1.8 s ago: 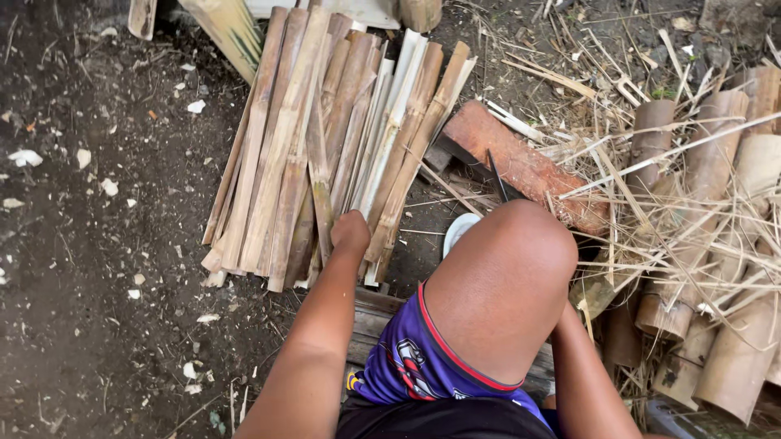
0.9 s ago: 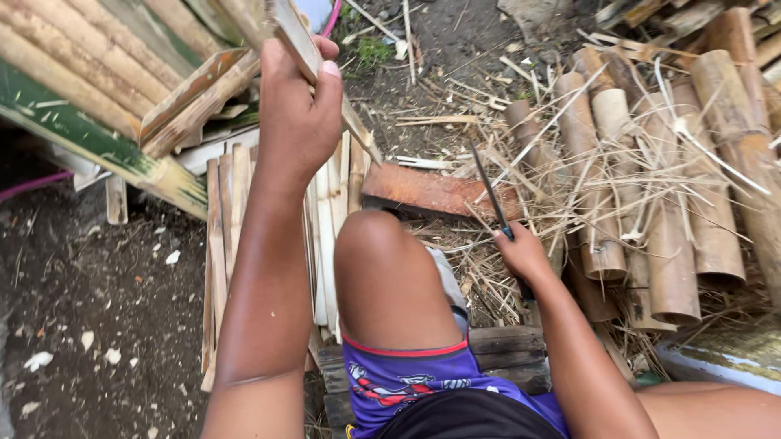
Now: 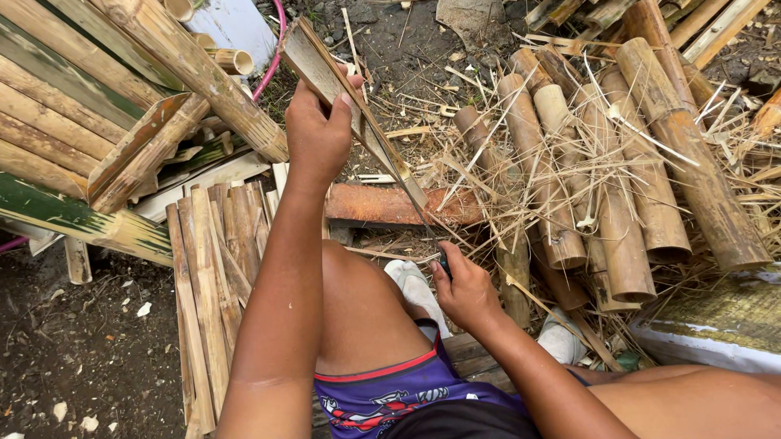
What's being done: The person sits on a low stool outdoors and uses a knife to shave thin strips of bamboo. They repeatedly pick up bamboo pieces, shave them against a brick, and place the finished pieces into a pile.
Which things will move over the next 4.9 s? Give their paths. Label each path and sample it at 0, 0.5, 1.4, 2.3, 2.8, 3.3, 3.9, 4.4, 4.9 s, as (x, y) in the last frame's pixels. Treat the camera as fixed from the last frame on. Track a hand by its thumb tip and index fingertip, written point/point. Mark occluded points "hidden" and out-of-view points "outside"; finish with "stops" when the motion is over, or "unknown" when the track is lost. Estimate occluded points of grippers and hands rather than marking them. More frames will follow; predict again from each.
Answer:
long knife with black and teal handle: (412, 201) (417, 195) (419, 198) (433, 212) (426, 196) (404, 166) (401, 193) (440, 220) (384, 185)
bamboo strip with brown back: (358, 118) (364, 119) (363, 108) (392, 134) (399, 117) (386, 109) (372, 112) (365, 122) (390, 146)
left hand: (345, 94)/(341, 67) (356, 95)/(354, 74) (362, 26)/(354, 24) (402, 55)/(412, 55) (378, 54)/(388, 74) (315, 55)/(342, 77) (280, 69)/(320, 91) (292, 84)/(310, 99) (353, 134)/(348, 146)
right hand: (434, 264)/(441, 242) (435, 258)/(438, 246) (442, 280)/(445, 264) (439, 255)/(436, 257) (422, 224)/(429, 232) (413, 213)/(426, 210) (418, 234)/(423, 222) (450, 257)/(458, 248) (420, 263)/(428, 242)

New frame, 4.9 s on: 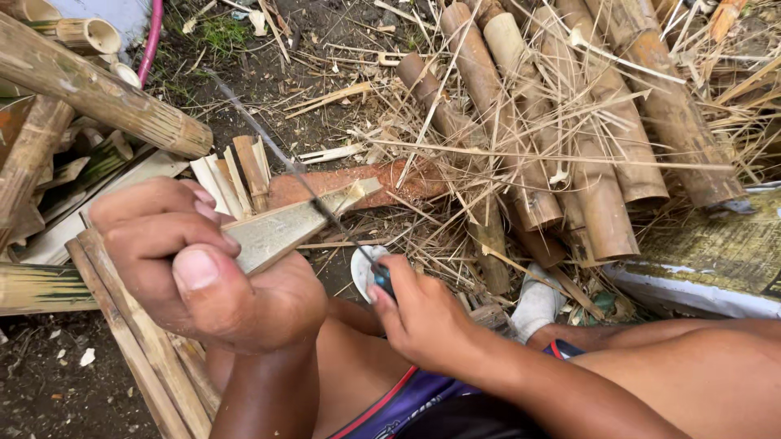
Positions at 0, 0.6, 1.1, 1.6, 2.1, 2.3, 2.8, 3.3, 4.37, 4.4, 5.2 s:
long knife with black and teal handle: (317, 205) (357, 184) (339, 202) (400, 210) (320, 227) (250, 216) (348, 199) (279, 235) (399, 222) (390, 218) (398, 206)
bamboo strip with brown back: (281, 229) (265, 208) (248, 209) (231, 238) (287, 237) (274, 223) (259, 237) (253, 240) (192, 222) (193, 223) (184, 217)
left hand: (202, 245)/(214, 242) (188, 227)/(200, 224) (132, 244)/(145, 238) (100, 265)/(136, 253) (213, 299)/(225, 293) (154, 281)/(157, 270) (123, 279)/(124, 269) (132, 312)/(152, 307) (10, 239)/(136, 203) (20, 237)/(143, 203) outside/(111, 210)
right hand: (378, 295)/(385, 265) (379, 236)/(393, 222) (375, 248)/(381, 231) (416, 248)/(426, 238) (364, 296)/(370, 268) (355, 289)/(363, 259) (369, 240)/(382, 229) (372, 261)/(377, 243) (411, 262)/(421, 260) (403, 268)/(413, 261) (404, 233)/(418, 226)

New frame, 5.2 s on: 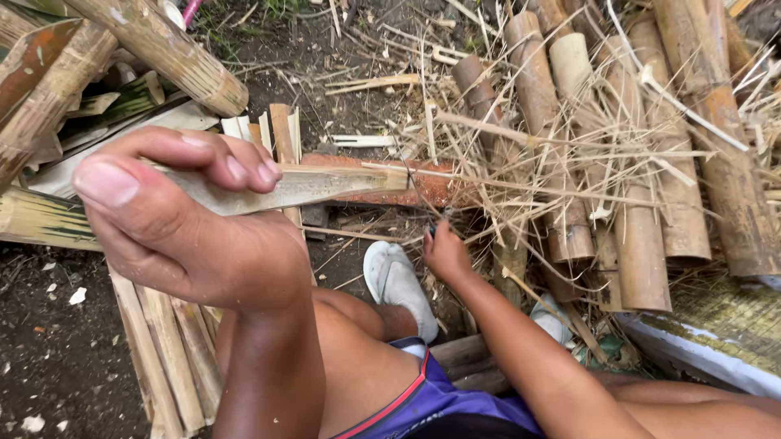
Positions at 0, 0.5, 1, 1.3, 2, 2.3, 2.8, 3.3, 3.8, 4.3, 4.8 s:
long knife with black and teal handle: (425, 201) (477, 167) (375, 171) (388, 165) (460, 189) (366, 180) (431, 203) (413, 179) (440, 203) (449, 212) (436, 218)
bamboo strip with brown back: (275, 187) (267, 208) (278, 219) (250, 209) (275, 195) (287, 209) (293, 197) (264, 191) (280, 189) (406, 226) (312, 130)
left hand: (97, 172)/(201, 165) (91, 203)/(211, 184) (184, 215)/(290, 222) (150, 210)/(277, 211) (232, 204)/(227, 163) (303, 244)/(304, 193) (287, 196)/(293, 170) (217, 169)/(228, 161) (218, 196)/(257, 140) (389, 157)/(398, 145) (342, 140)/(345, 129)
right hand: (426, 230)/(440, 225) (469, 202)/(472, 213) (410, 272)/(420, 256) (424, 260)/(433, 244) (457, 220)/(465, 228) (419, 294)/(422, 272) (434, 237)/(447, 231) (417, 221)/(429, 219) (446, 236)/(461, 236) (461, 255)/(469, 256) (454, 269)/(460, 255)

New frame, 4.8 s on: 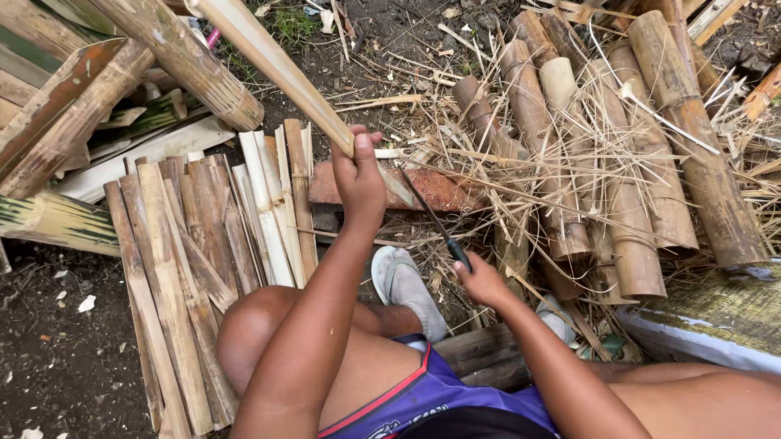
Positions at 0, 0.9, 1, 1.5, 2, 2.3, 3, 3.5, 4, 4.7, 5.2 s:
long knife with black and teal handle: (437, 222) (393, 202) (386, 205) (403, 200) (424, 206) (427, 209) (424, 207) (429, 203) (401, 177) (397, 173) (417, 194)
bamboo strip with brown back: (336, 128) (326, 210) (324, 213) (339, 210) (313, 195) (303, 187) (290, 163) (303, 160) (319, 163) (286, 125) (333, 97)
left hand: (362, 136)/(364, 128) (343, 167)/(350, 179) (351, 167)/(351, 180) (356, 178)/(360, 191) (331, 159)/(334, 177) (319, 161)/(315, 145) (317, 145)/(335, 150) (349, 152)/(365, 144) (365, 156)/(359, 145) (311, 120)/(325, 126) (372, 121)/(356, 117)
right hand: (456, 269)/(460, 257) (422, 258)/(429, 242) (422, 252)/(429, 236) (414, 238)/(423, 227) (425, 239)/(435, 234) (433, 248)/(443, 244) (426, 238)/(437, 239) (434, 241)/(443, 242) (416, 244)/(425, 241) (407, 233)/(415, 227) (433, 243)/(443, 246)

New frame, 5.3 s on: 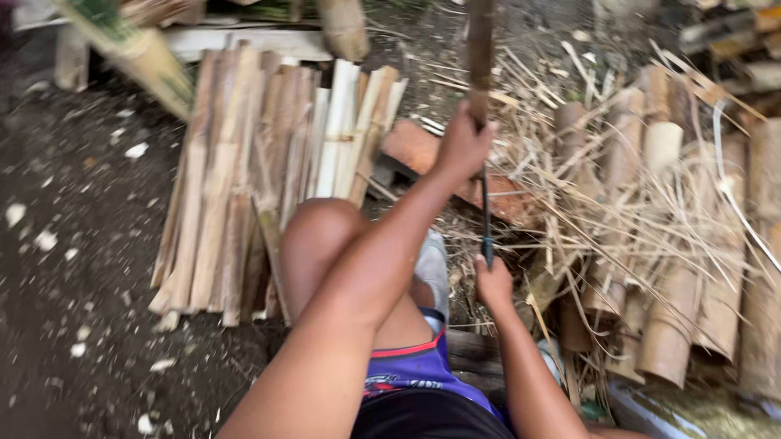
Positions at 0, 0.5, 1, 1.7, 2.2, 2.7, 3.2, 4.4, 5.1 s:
long knife with black and teal handle: (486, 207) (445, 174) (461, 197) (468, 201) (531, 231) (533, 241) (497, 186) (500, 189) (499, 226)
bamboo strip with brown back: (480, 79) (318, 101) (298, 150) hidden hidden hidden hidden hidden hidden
pale cream bamboo strip: (359, 137) (359, 137) (359, 137) (386, 182) (590, 122) (689, 210) (678, 197) (581, 153) (569, 141)
left hand: (499, 120)/(484, 102) (311, 150)/(289, 114) (312, 209)/(302, 202) (370, 198)/(374, 182) (544, 90)/(520, 59) (570, 124)/(543, 66) (590, 126)/(561, 141) (591, 80)/(542, 97) (537, 56)/(505, 86)
right hand: (478, 254)/(485, 264) (460, 269)/(459, 260) (481, 294)/(473, 287) (486, 287)/(487, 283) (521, 278)/(528, 278) (525, 304)/(541, 286) (505, 307)/(521, 288) (497, 246)/(511, 241) (494, 264)/(506, 267)

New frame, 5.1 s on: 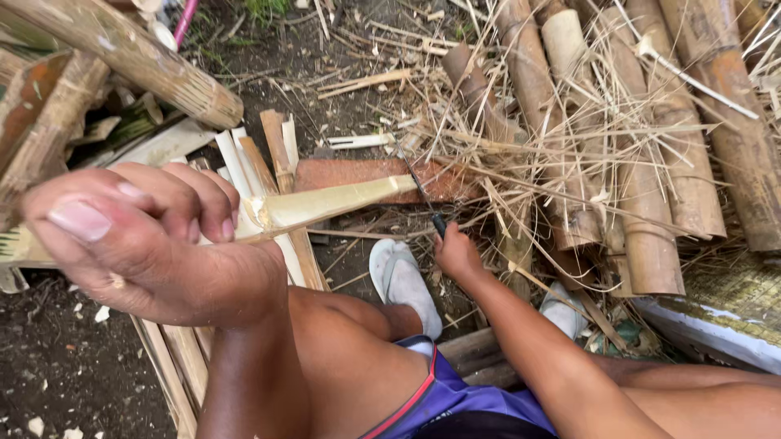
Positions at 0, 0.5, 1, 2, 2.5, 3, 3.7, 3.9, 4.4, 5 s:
long knife with black and teal handle: (422, 195) (344, 171) (348, 214) (418, 194) (331, 195) (412, 204) (411, 193) (427, 209) (389, 190) (381, 184)
pale cream bamboo strip: (262, 216) (304, 234) (287, 240) (197, 240) (192, 213) (173, 224) (193, 233) (173, 254) (165, 244) (177, 232)
left hand: (80, 214)/(143, 212) (195, 285)/(207, 237) (141, 287)/(179, 260) outside/(83, 216) (53, 202)/(157, 184) (19, 213)/(112, 192) (115, 213)/(181, 205) (7, 295)/(107, 171) (131, 283)/(183, 209) (138, 238)/(173, 199)
right hand: (436, 234)/(449, 229) (387, 261)/(400, 243) (399, 272)/(409, 250) (431, 234)/(445, 231) (379, 277)/(386, 256) (418, 245)/(431, 244) (427, 252)/(437, 250) (436, 247)/(448, 248) (400, 246)/(413, 245) (409, 264)/(420, 259)

